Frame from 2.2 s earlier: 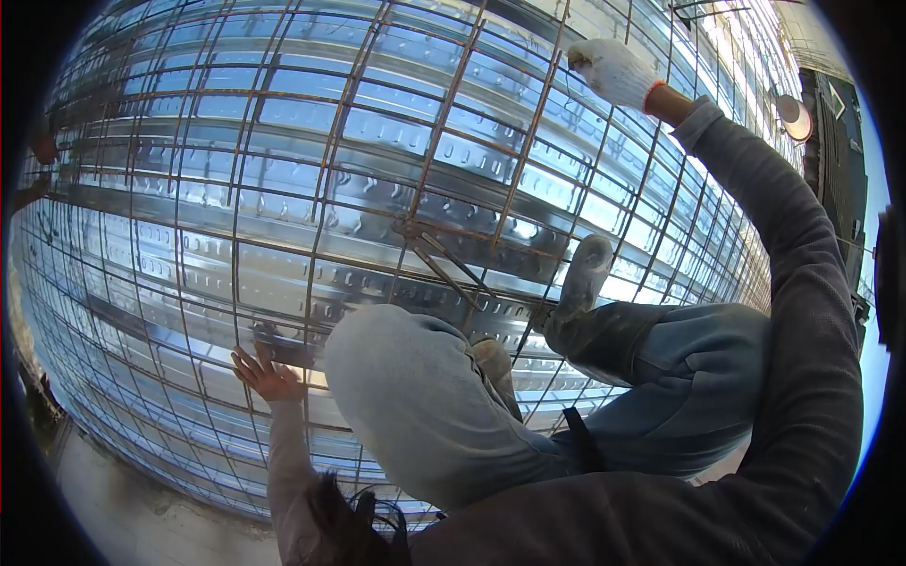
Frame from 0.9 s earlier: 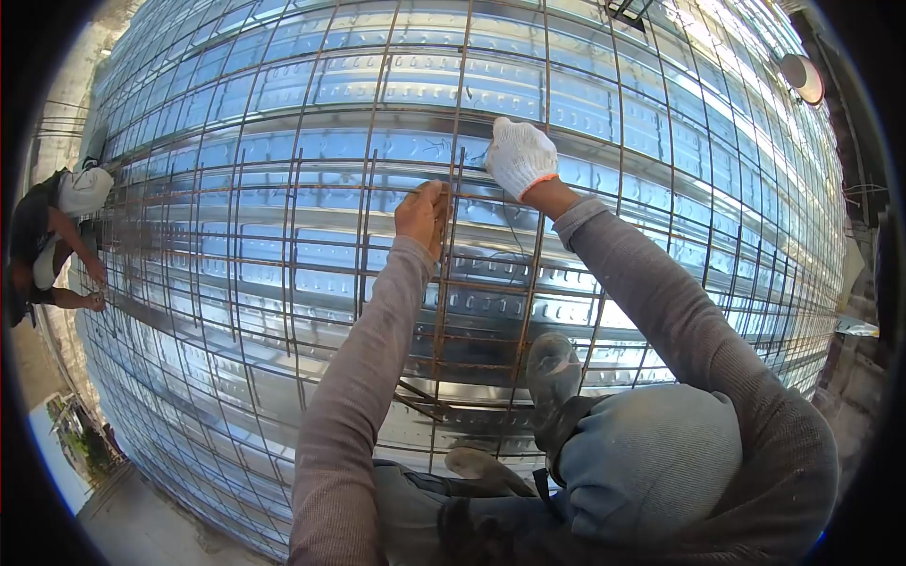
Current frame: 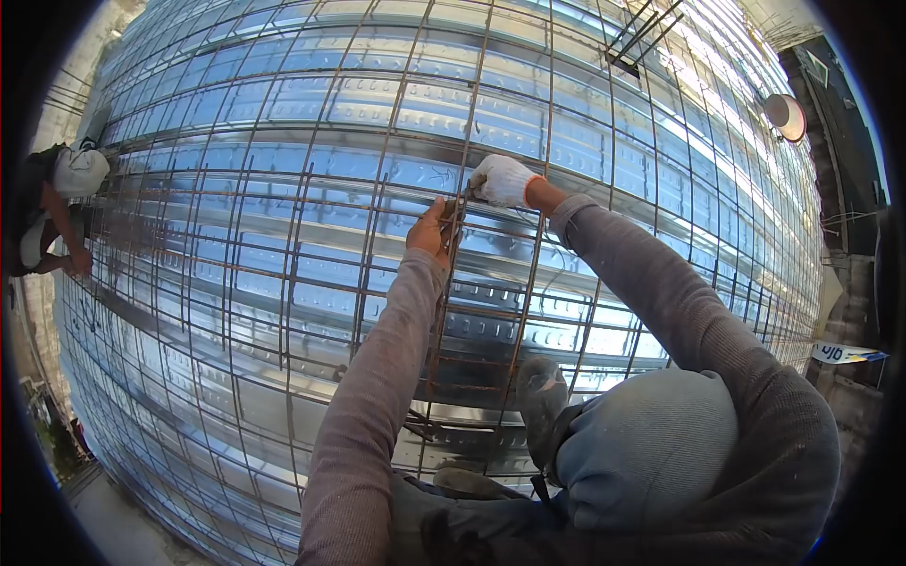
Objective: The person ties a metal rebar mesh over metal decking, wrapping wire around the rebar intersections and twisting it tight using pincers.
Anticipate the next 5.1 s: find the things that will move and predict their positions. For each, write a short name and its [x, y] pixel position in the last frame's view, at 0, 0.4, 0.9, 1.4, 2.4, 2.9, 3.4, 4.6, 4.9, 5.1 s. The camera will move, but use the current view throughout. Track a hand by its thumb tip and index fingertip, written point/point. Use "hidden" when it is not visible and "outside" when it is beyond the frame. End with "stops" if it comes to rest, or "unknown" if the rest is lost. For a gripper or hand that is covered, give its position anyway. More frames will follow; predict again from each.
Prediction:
long steel pincers: [416, 420] [416, 420] [416, 420] [416, 420] [416, 420] [416, 420] [416, 420] [405, 392] [454, 313] [445, 243]
thin tie wire: [469, 195] [473, 207] [472, 221] [470, 220] [455, 203] [464, 187] [461, 196] [471, 335] [494, 297] [509, 273]
left hand: [439, 200]/[450, 205] [443, 200]/[451, 206] [467, 193]/[464, 198] [455, 194]/[463, 202] [454, 192]/[462, 194] [454, 193]/[464, 194] [454, 192]/[463, 193] [406, 378]/[415, 383] [441, 337]/[430, 330] [424, 327]/[402, 294]
right hand: [482, 195]/[476, 192] [488, 201]/[489, 201] [473, 227]/[479, 226] [478, 230]/[479, 227] [461, 199]/[460, 194] [479, 178]/[477, 173] [475, 194]/[471, 187] [466, 355]/[462, 331] [452, 395]/[430, 373] [464, 295]/[468, 280]

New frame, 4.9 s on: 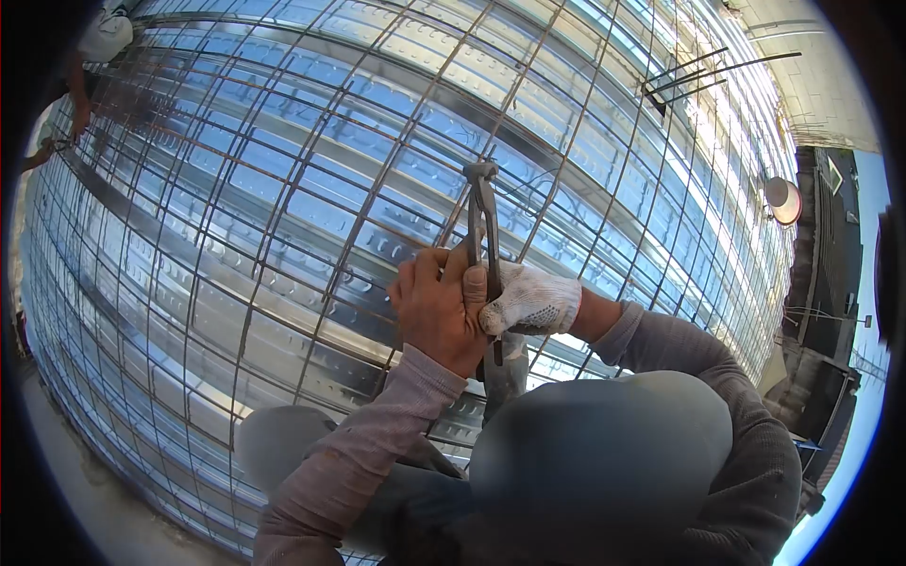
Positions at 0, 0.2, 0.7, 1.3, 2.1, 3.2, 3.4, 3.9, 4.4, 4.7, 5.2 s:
long steel pincers: [484, 243] [500, 175] [554, 164] [541, 156] [538, 154] [537, 170] [535, 167] [524, 136] [537, 168] [526, 149] [532, 176]
thin tie wire: [497, 253] [514, 236] [551, 200] [531, 198] [537, 201] hidden hidden hidden hidden hidden hidden
left hand: [473, 259]/[455, 255] [472, 240]/[450, 208] [517, 346]/[507, 305] [519, 343]/[522, 305] [526, 344]/[529, 309] [531, 363]/[533, 332] [517, 355]/[515, 328] [516, 353]/[516, 321] [529, 343]/[514, 311] [523, 349]/[519, 318] [519, 347]/[518, 317]
right hand: [480, 313]/[446, 295] [532, 214]/[521, 211] [593, 177]/[580, 160] [572, 171]/[549, 132] [563, 152]/[565, 140] [552, 163]/[570, 184] [554, 154]/[570, 177] [552, 122]/[548, 112] [555, 167]/[571, 188] [571, 146]/[553, 124] [556, 193]/[570, 206]

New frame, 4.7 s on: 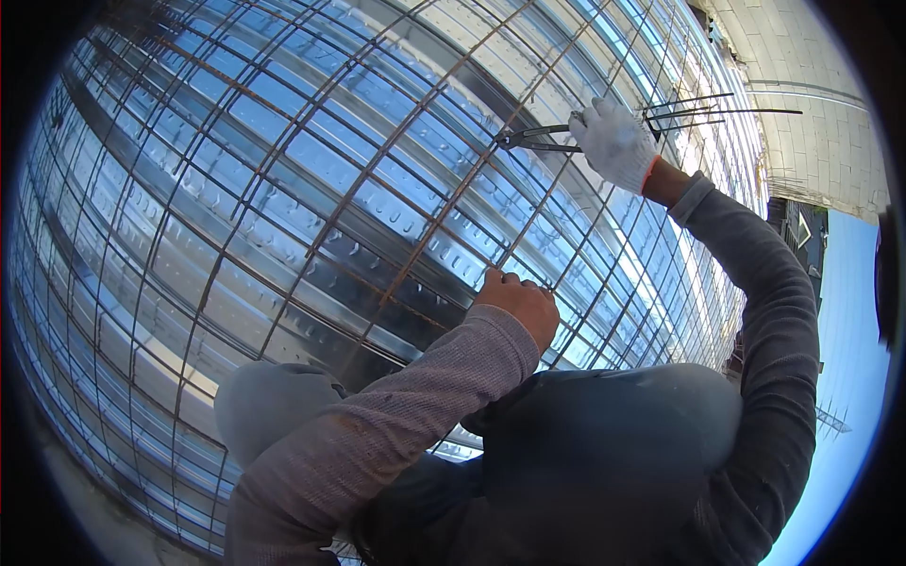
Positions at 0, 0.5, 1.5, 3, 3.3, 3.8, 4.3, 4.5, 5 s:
long steel pincers: [552, 137] [552, 163] [555, 165] [559, 152] [558, 160] [562, 159] [562, 148] [558, 163] [552, 170]
thin tie wire: hidden hidden hidden hidden hidden hidden hidden [603, 209] [592, 227]
right hand: [593, 144]/[581, 120] [570, 184]/[580, 199] [576, 180]/[589, 187] [589, 174]/[598, 155] [587, 171]/[592, 182] [592, 193]/[596, 178] [598, 158]/[598, 152] [583, 194]/[587, 200] [567, 212]/[575, 221]

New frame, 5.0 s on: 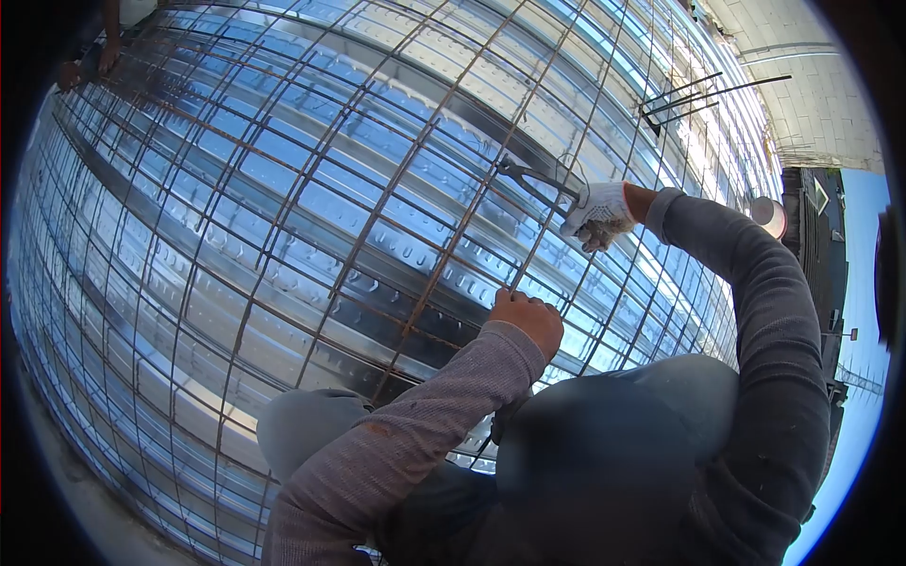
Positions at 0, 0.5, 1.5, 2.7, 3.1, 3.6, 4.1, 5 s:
long steel pincers: [548, 188] [553, 157] [551, 155] [553, 171] [551, 160] [544, 197] [553, 173] [510, 204]
thin tie wire: [595, 238] hidden hidden [594, 208] [591, 224] [587, 244] [596, 208] [525, 278]
left hand: [539, 337]/[536, 312] [540, 331]/[538, 309] [544, 340]/[542, 318] [544, 349]/[538, 316] [539, 337]/[536, 314] [538, 345]/[533, 315] [538, 342]/[533, 313] [514, 238]/[512, 247]
right hand: [568, 227]/[577, 234] [595, 171]/[595, 150] [592, 152]/[583, 137] [594, 175]/[586, 156] [593, 168]/[586, 152] [562, 218]/[565, 237] [595, 184]/[595, 170] [534, 244]/[508, 248]

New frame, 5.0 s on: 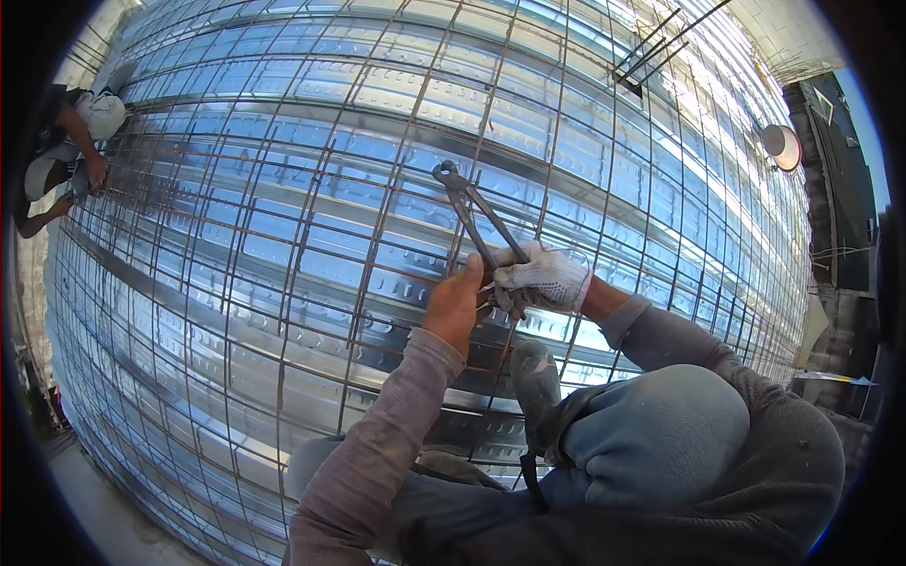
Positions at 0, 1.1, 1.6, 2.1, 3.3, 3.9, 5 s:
long steel pincers: [483, 226] [346, 230] [327, 292] [283, 390] [333, 412] stops
thin tie wire: [505, 301] [427, 268] [415, 291] [369, 382] [377, 392] [389, 375] [408, 387]
left hand: [483, 265]/[492, 270] [339, 222]/[346, 210] [295, 266]/[299, 240] [261, 386]/[260, 378] [274, 392]/[210, 457] [391, 380]/[383, 368] [399, 377]/[400, 370]
right hand: [505, 266]/[484, 274] [444, 293]/[430, 272] [447, 304]/[433, 305] [436, 370]/[424, 378] [434, 366]/[424, 368] [401, 380]/[398, 378] [428, 387]/[420, 394]

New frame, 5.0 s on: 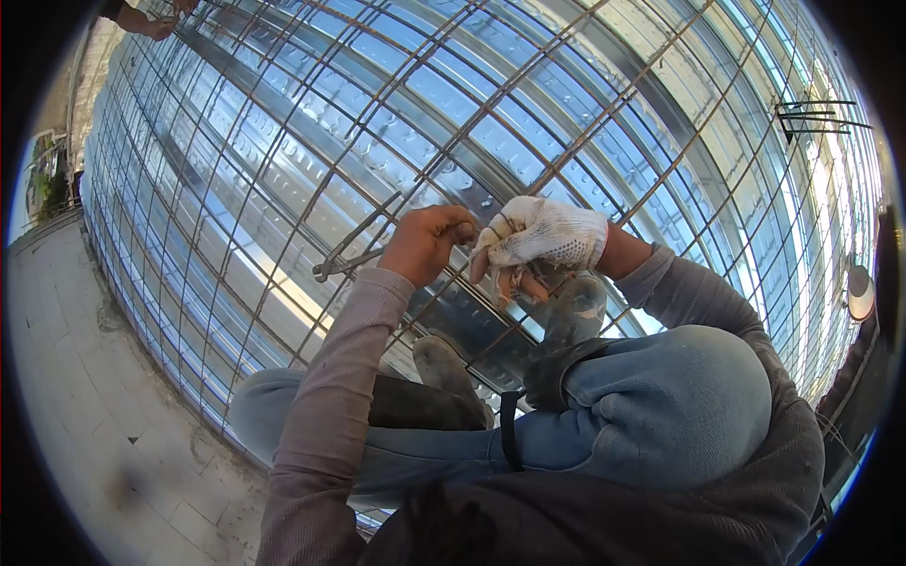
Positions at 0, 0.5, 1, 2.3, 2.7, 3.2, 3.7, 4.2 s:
thin tie wire: [474, 243] [454, 226] [474, 205] [451, 190] [457, 235] [493, 235] [486, 242] [499, 246]
left hand: [466, 230]/[470, 224] [443, 197]/[458, 191] [463, 210]/[468, 202] [435, 219]/[447, 218] [446, 264]/[446, 253] [455, 252]/[456, 240] [455, 249]/[465, 243] [485, 239]/[492, 236]
right hand: [506, 251]/[486, 258] [468, 274]/[458, 264] [505, 251]/[499, 237] [486, 169]/[468, 159] [479, 221]/[474, 213] [525, 216]/[521, 210] [516, 249]/[511, 239] [505, 239]/[503, 229]

